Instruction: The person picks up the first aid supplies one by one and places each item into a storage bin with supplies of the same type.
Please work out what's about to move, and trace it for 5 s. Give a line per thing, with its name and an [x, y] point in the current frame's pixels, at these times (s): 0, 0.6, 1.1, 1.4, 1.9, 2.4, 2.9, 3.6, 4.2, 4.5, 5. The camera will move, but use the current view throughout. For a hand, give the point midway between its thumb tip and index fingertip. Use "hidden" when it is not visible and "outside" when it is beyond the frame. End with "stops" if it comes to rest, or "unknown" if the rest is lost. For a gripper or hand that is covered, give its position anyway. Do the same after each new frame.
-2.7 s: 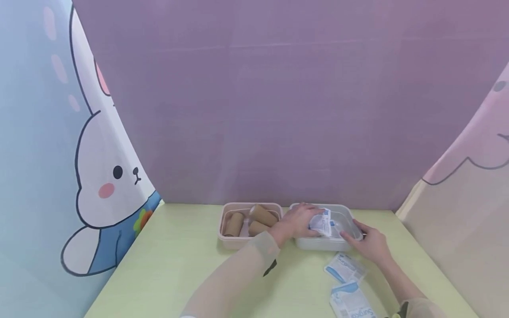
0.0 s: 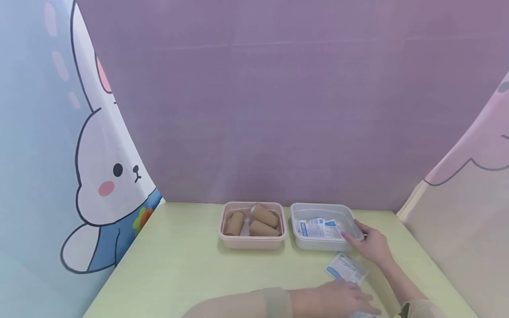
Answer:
white and blue gauze packet: [358, 309] [360, 305] [359, 308] [355, 309] [354, 308] [352, 291] [345, 260] [343, 226] [333, 223] [332, 220] [329, 219]
left hand: outside outside [362, 314] [355, 312] [351, 315] [349, 294] [342, 261] [340, 228] [330, 224] [330, 221] [327, 221]

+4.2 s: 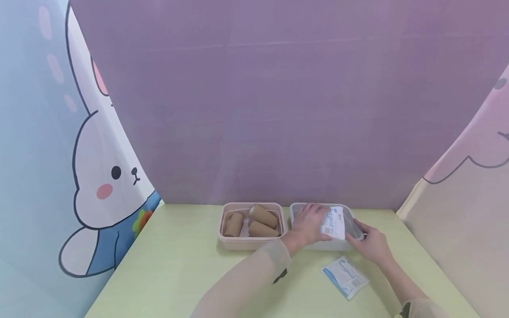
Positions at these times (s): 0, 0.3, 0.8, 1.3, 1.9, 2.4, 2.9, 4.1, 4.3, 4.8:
white and blue gauze packet: [332, 223] [332, 219] [329, 218] [320, 222] [310, 224] stops
left hand: [330, 224] [330, 221] [327, 221] [324, 220] [351, 247] [357, 271] [356, 279] [348, 292] stops

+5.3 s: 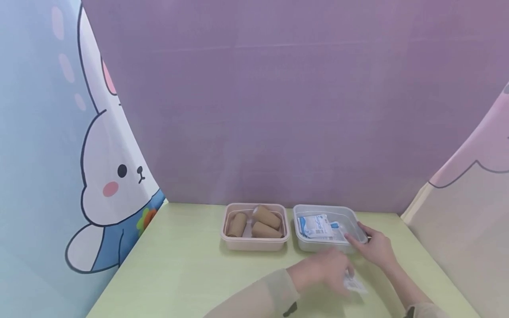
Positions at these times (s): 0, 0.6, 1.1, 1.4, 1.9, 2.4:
white and blue gauze packet: [353, 283] [349, 239] [335, 222] [334, 220] [334, 220] [336, 223]
left hand: [352, 288] [345, 247] [332, 228] [331, 226] [331, 227] [334, 230]

